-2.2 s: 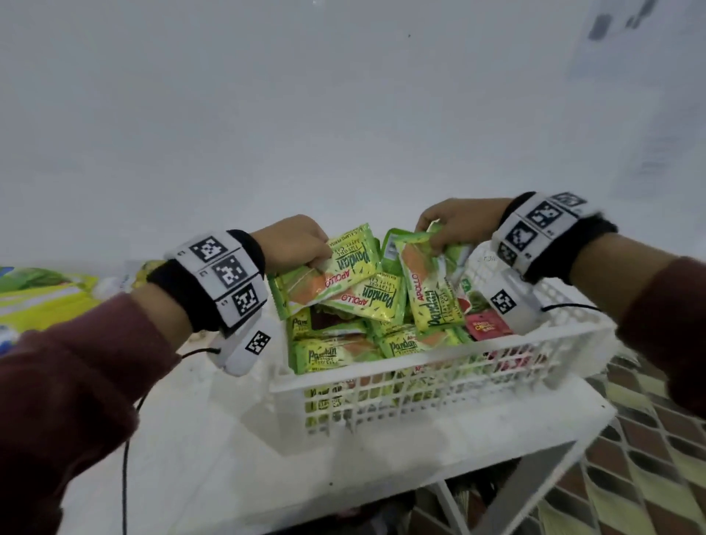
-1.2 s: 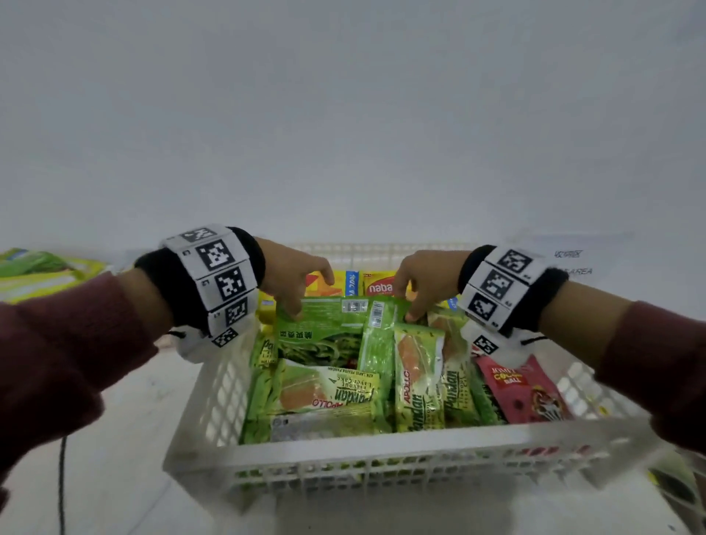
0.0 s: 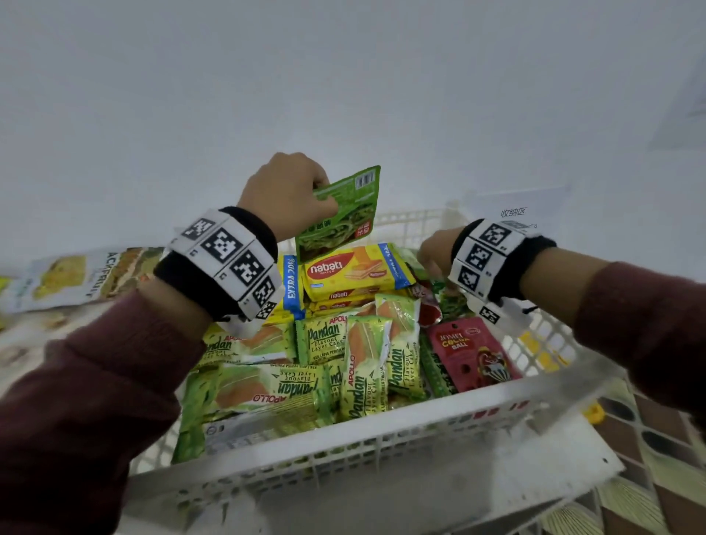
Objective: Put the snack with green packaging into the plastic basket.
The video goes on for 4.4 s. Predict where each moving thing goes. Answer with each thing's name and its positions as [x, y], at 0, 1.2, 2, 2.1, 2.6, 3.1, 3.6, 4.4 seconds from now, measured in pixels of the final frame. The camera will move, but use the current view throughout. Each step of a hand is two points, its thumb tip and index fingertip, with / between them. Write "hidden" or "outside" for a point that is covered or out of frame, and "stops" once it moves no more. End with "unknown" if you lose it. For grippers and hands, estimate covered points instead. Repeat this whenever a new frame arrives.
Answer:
green Pandan cake packet: [366, 366] [366, 366] [366, 366] [366, 366] [366, 366] [366, 366] [362, 369] [271, 328]
green Pandan cake packet: [402, 342] [402, 342] [402, 342] [402, 342] [402, 342] [402, 342] [409, 355] [360, 336]
green vegetable snack pouch: [340, 213] [367, 191] [452, 282] [443, 281] [444, 282] [431, 264] stops
green vegetable snack pouch: [450, 296] [439, 279] hidden hidden hidden hidden hidden hidden
left hand: [333, 195]/[320, 204] [361, 164]/[355, 174] [451, 263]/[438, 273] [444, 281]/[430, 262] [445, 286]/[439, 246] [370, 292]/[351, 286] [377, 356]/[338, 349] [273, 332]/[275, 309]
right hand: [446, 267]/[445, 269] [440, 228]/[427, 216] [489, 248]/[483, 234] [489, 247]/[481, 233] [487, 247]/[481, 232] [412, 271]/[399, 259] [398, 319]/[393, 292] [359, 325]/[371, 317]

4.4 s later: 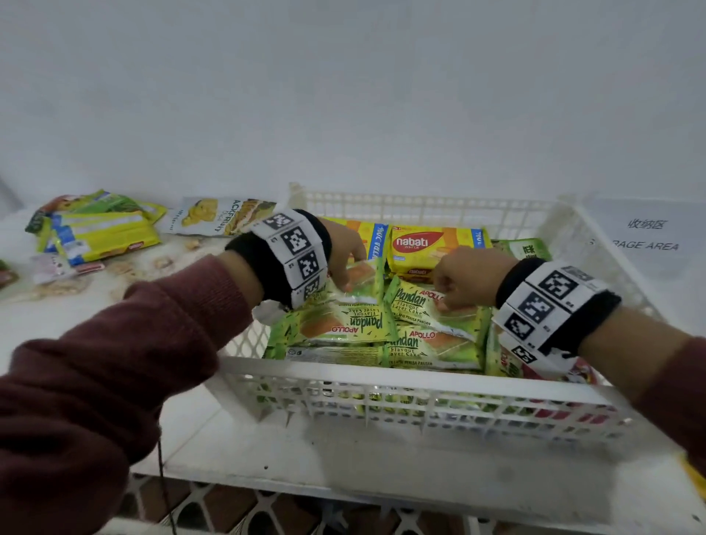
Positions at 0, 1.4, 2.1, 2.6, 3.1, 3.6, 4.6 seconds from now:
green Pandan cake packet: [336, 324] [350, 327] [346, 301] [349, 320] [348, 325] [345, 326] [300, 341]
green Pandan cake packet: [432, 309] [431, 297] [427, 303] [426, 308] [416, 295] [416, 295] hidden
left hand: [354, 285]/[359, 267] [341, 338]/[353, 303] [344, 282]/[344, 231] [329, 326]/[365, 308] [330, 346]/[337, 301] [335, 329]/[351, 290] [269, 264]/[275, 237]
right hand: [434, 300]/[447, 295] [499, 341]/[488, 332] [446, 323]/[459, 310] [434, 318]/[402, 290] [431, 318]/[396, 298] [430, 325]/[384, 320] [274, 320]/[265, 321]

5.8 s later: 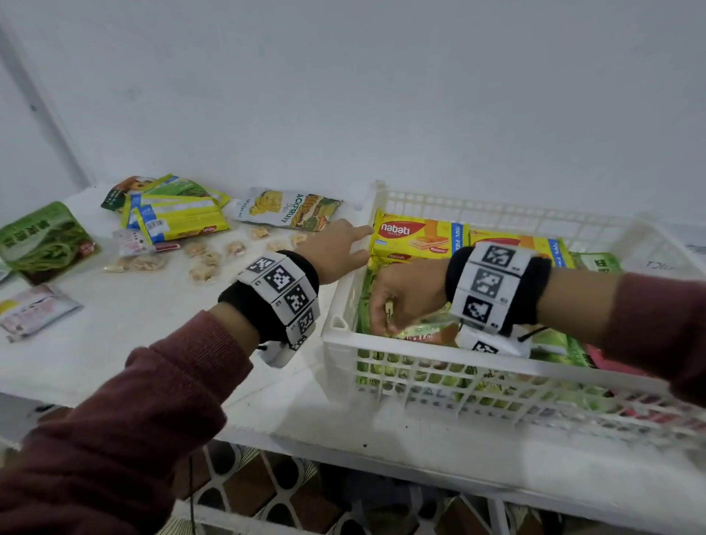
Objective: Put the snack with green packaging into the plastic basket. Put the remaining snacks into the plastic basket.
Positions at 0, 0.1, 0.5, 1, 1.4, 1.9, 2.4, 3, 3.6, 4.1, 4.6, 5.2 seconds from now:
green Pandan cake packet: [419, 329] [416, 332] [404, 319] [410, 321] stops
green vegetable snack pouch: [46, 243] [46, 243] [46, 243] [46, 243] [46, 243] [46, 243] [46, 243] [46, 243] [67, 257] [60, 264] [170, 201] [211, 237]
pink and white snack packet: [35, 311] [35, 311] [35, 311] [35, 311] [35, 311] [37, 311] [38, 310] [6, 306] outside outside [86, 199] [159, 228]
pink and white snack packet: [143, 243] [143, 243] [143, 243] [143, 243] [143, 243] [143, 243] [143, 245] [142, 245] hidden hidden [237, 215] [258, 237]
white and green snack packet: hidden hidden outside outside outside outside outside outside [5, 268] [5, 263] [49, 223] hidden
left hand: [367, 249]/[371, 224] [367, 250]/[370, 223] [365, 248]/[370, 223] [368, 247]/[366, 229] [269, 262]/[267, 255] [35, 322]/[32, 302] [24, 307]/[8, 289] [1, 304]/outside outside outside [79, 173]/[79, 165] [158, 211]/[140, 214]
right hand: [389, 328]/[373, 333] [386, 330]/[369, 334] [394, 347]/[356, 299] [401, 352]/[373, 307] [378, 238]/[365, 248] [116, 273]/[114, 256] [121, 259]/[101, 235] [128, 256]/[120, 251] [72, 230]/[71, 225] [52, 242]/[86, 231] [173, 182]/[181, 178] [203, 220]/[238, 218]

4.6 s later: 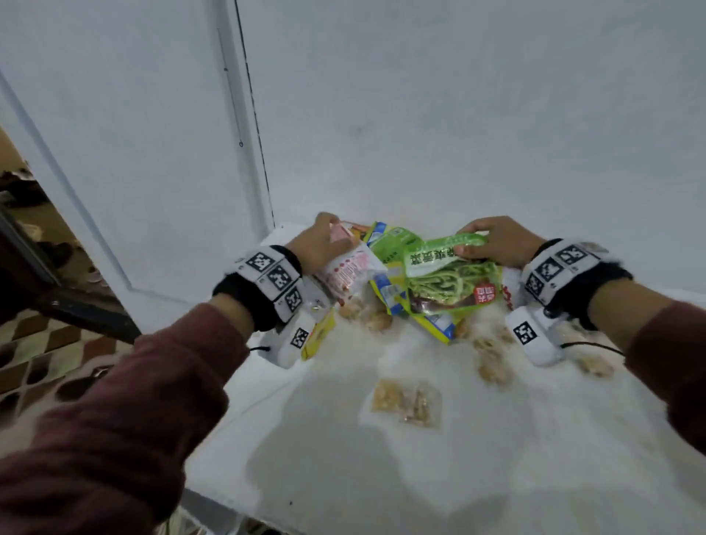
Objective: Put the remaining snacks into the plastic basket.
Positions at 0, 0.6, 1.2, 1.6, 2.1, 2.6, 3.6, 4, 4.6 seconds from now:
green vegetable snack pouch: [452, 274] [458, 307] [445, 300] [467, 296] outside outside outside outside outside
pink and white snack packet: [351, 266] [388, 290] [385, 299] [375, 288] [525, 232] outside outside outside outside
pink and white snack packet: [512, 289] [499, 307] [493, 308] [526, 309] outside hidden outside outside outside
yellow Nabati wafer pack: [370, 259] [370, 259] [421, 265] [402, 288] [602, 196] outside outside outside outside
yellow Nabati wafer pack: [414, 306] [414, 306] [425, 339] [447, 329] [703, 266] outside outside outside outside
white and green snack packet: [314, 296] hidden hidden hidden [467, 259] outside outside outside hidden
left hand: [362, 239]/[340, 222] [398, 273]/[366, 272] [399, 280]/[374, 275] [395, 266]/[372, 268] [551, 188]/[503, 190] outside outside outside outside
right hand: [454, 249]/[454, 241] [452, 287]/[476, 282] [451, 274]/[470, 269] [468, 265]/[482, 256] outside outside outside outside outside

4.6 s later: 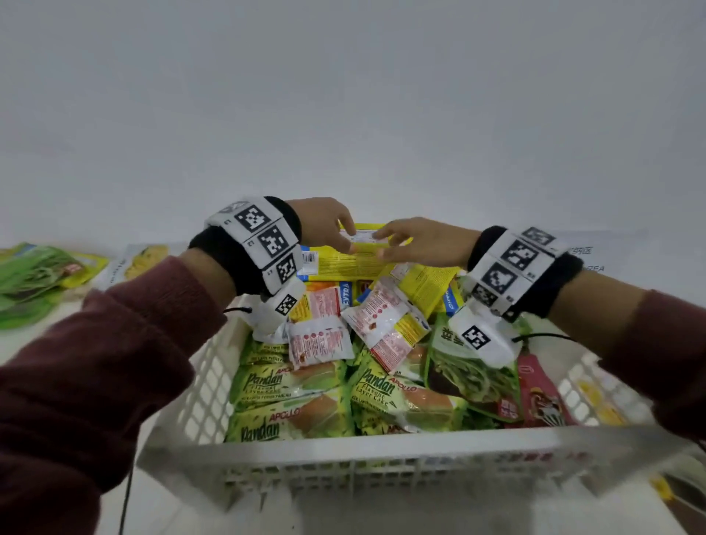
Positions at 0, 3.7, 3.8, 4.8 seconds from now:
pink and white snack packet: [318, 328] [330, 341] [338, 332] [388, 258]
pink and white snack packet: [385, 321] [378, 314] [385, 303] [526, 404]
left hand: [357, 246]/[352, 231] [332, 356]/[320, 305] [335, 370]/[318, 303] [419, 258]/[403, 246]
right hand: [373, 253]/[371, 237] [402, 318]/[358, 297] [405, 288]/[374, 276] [488, 385]/[474, 375]

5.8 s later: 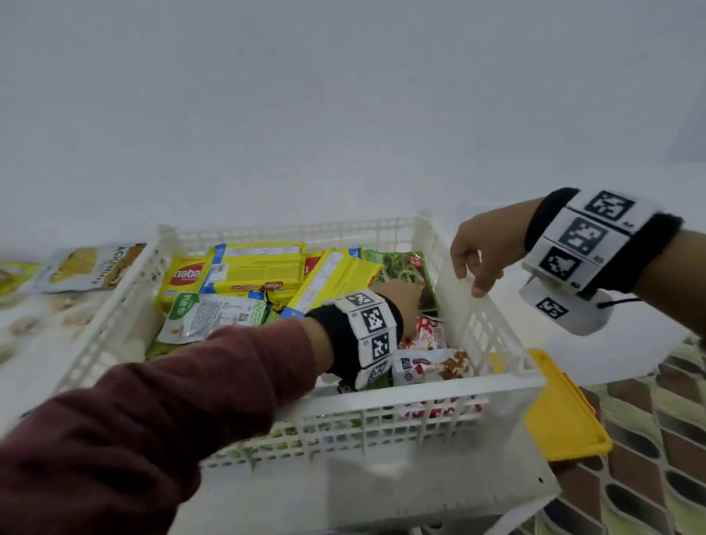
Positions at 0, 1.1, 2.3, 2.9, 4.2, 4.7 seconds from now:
pink and white snack packet: [424, 333] [406, 332] stops
yellow Nabati wafer pack: [254, 268] [264, 269] [231, 253] [245, 273] [248, 272] [246, 255]
yellow Nabati wafer pack: [331, 283] [313, 288] [315, 239] [322, 262] [327, 300] [323, 262]
left hand: [415, 324]/[409, 306] [243, 289]/[259, 253] [212, 249]/[213, 221] [234, 272]/[273, 234] [240, 303]/[233, 272] [226, 277]/[228, 240]
right hand: [466, 295]/[461, 276] [349, 268]/[323, 267] [319, 208]/[316, 210] [320, 269]/[312, 236] [351, 290]/[285, 254] [345, 277]/[311, 219]

